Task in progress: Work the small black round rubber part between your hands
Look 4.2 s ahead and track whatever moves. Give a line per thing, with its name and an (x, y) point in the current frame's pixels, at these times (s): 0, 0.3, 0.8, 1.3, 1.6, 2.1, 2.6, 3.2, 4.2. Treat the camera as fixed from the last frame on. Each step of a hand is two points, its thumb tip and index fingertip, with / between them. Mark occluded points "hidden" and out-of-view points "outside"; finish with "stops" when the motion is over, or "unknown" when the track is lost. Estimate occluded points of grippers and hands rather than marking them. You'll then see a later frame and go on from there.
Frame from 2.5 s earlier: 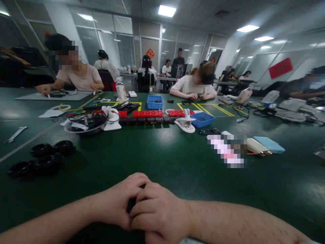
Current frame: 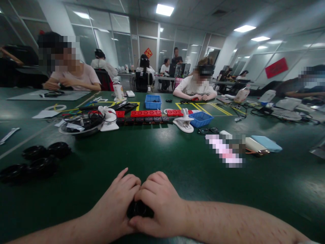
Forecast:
left hand: (140, 222)/(144, 200) (137, 223)/(149, 207) outside/(149, 192) (135, 219)/(150, 205) (141, 230)/(151, 195) (136, 217)/(146, 201) (137, 230)/(153, 199) (134, 220)/(147, 203) (134, 224)/(148, 205)
right hand: (129, 227)/(137, 204) (142, 228)/(133, 224) (128, 241)/(135, 199) (140, 226)/(133, 220) (134, 232)/(129, 208) (130, 224)/(134, 203) (137, 232)/(128, 215) (133, 225)/(133, 211) (129, 228)/(137, 208)

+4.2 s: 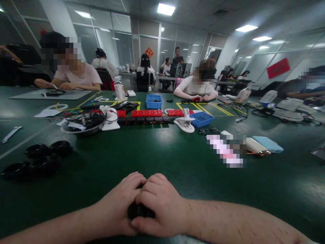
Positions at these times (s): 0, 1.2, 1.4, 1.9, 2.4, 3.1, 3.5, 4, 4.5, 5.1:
left hand: (136, 223)/(149, 204) (133, 229)/(151, 210) (135, 229)/(157, 200) (139, 221)/(148, 203) (138, 231)/(159, 196) (136, 231)/(155, 204) (139, 238)/(152, 202) (135, 228)/(155, 201) (141, 226)/(148, 207) (130, 223)/(157, 187)
right hand: (130, 227)/(139, 207) (140, 231)/(134, 223) (139, 233)/(129, 225) (130, 228)/(138, 206) (137, 237)/(130, 227) (139, 237)/(132, 231) (127, 243)/(135, 207) (141, 236)/(134, 230) (129, 233)/(139, 208) (138, 232)/(131, 221)

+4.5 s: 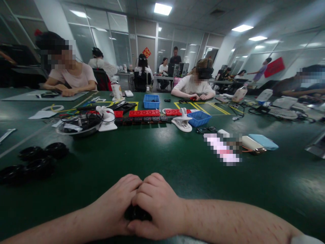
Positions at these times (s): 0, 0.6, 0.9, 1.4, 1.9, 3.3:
left hand: (139, 226)/(145, 207) (128, 224)/(154, 187) (139, 242)/(145, 202) (134, 223)/(146, 205) (139, 232)/(147, 199) (135, 224)/(151, 204)
right hand: (126, 233)/(136, 208) (135, 232)/(128, 221) (129, 228)/(137, 207) (139, 233)/(130, 230) (126, 232)/(136, 202) (139, 236)/(130, 230)

